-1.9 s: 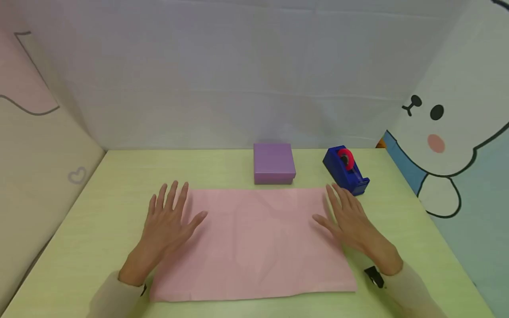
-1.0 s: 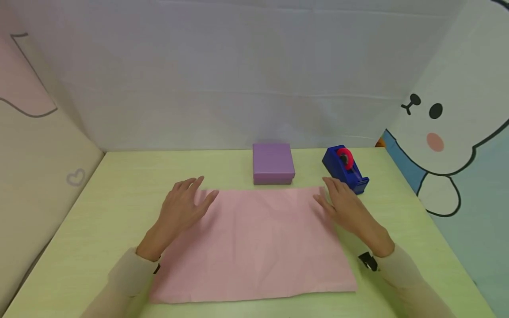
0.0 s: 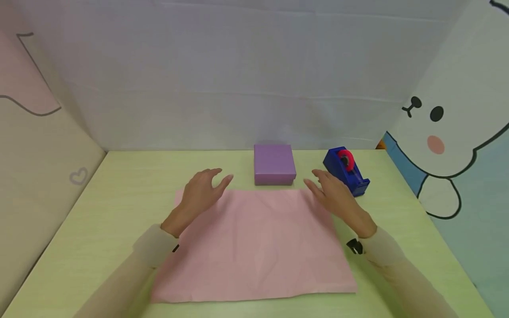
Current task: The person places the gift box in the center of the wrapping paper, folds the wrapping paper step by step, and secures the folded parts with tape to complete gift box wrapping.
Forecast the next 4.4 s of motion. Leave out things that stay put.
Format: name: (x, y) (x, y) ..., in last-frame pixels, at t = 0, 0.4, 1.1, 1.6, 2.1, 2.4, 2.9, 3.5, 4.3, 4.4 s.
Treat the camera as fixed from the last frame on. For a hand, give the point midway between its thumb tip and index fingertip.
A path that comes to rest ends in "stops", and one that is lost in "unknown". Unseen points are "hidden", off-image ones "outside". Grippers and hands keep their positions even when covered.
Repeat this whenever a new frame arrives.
left hand: (225, 174) (234, 170) (245, 166) (252, 165) (259, 162) stops
right hand: (309, 177) (304, 173) (297, 167) (293, 164) (287, 162) (286, 162) stops

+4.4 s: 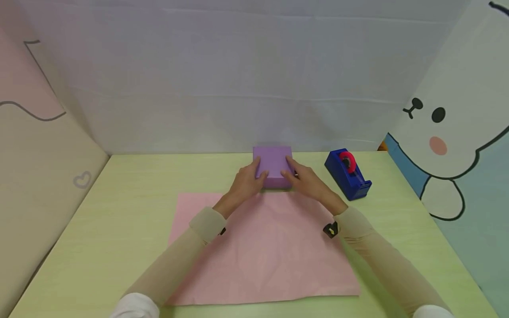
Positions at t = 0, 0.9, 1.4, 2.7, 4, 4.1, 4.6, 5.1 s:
purple gift box: (273, 167) (269, 171) (267, 175) (262, 192) (259, 213) (259, 214) (258, 221) (258, 224)
left hand: (262, 164) (257, 170) (255, 175) (249, 195) (244, 215) (244, 216) (244, 222) (244, 226)
right hand: (284, 164) (280, 170) (280, 175) (275, 193) (271, 213) (271, 215) (270, 221) (271, 225)

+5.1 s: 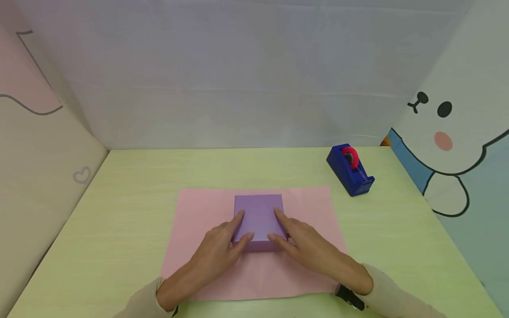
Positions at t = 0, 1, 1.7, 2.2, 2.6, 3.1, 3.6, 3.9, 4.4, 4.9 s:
left hand: (246, 224) (247, 227) (242, 222) (242, 224) (243, 225) (243, 224) (244, 226) (250, 232) stops

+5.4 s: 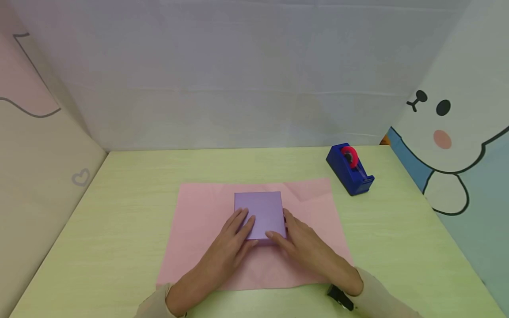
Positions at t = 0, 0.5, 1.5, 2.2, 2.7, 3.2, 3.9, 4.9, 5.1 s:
right hand: (271, 220) (270, 220) (291, 216) (308, 214) (320, 213) (328, 213) (329, 211) (324, 206) (324, 204)

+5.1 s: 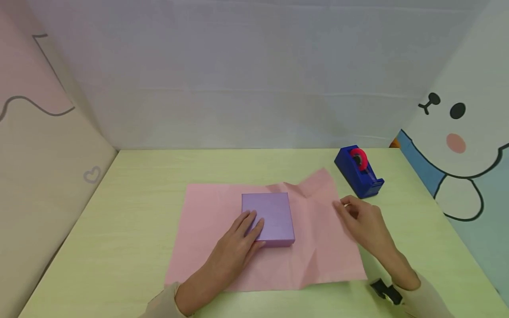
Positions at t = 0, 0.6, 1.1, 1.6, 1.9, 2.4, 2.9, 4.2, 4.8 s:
pink and blue wrapping paper: (266, 234) (265, 234) (262, 234) (259, 234) (257, 234) (250, 235) (245, 235) (242, 235) (241, 234)
right hand: (333, 206) (331, 205) (319, 203) (308, 200) (302, 199) (287, 200) (278, 201) (262, 210) (261, 211)

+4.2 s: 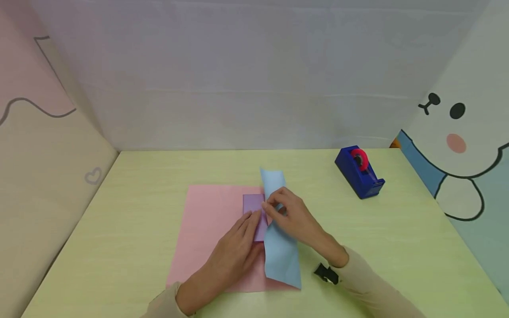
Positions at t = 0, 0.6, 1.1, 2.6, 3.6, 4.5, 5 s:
right hand: (264, 210) (263, 211) (263, 211) (265, 222) (274, 221) (276, 227) (278, 229)

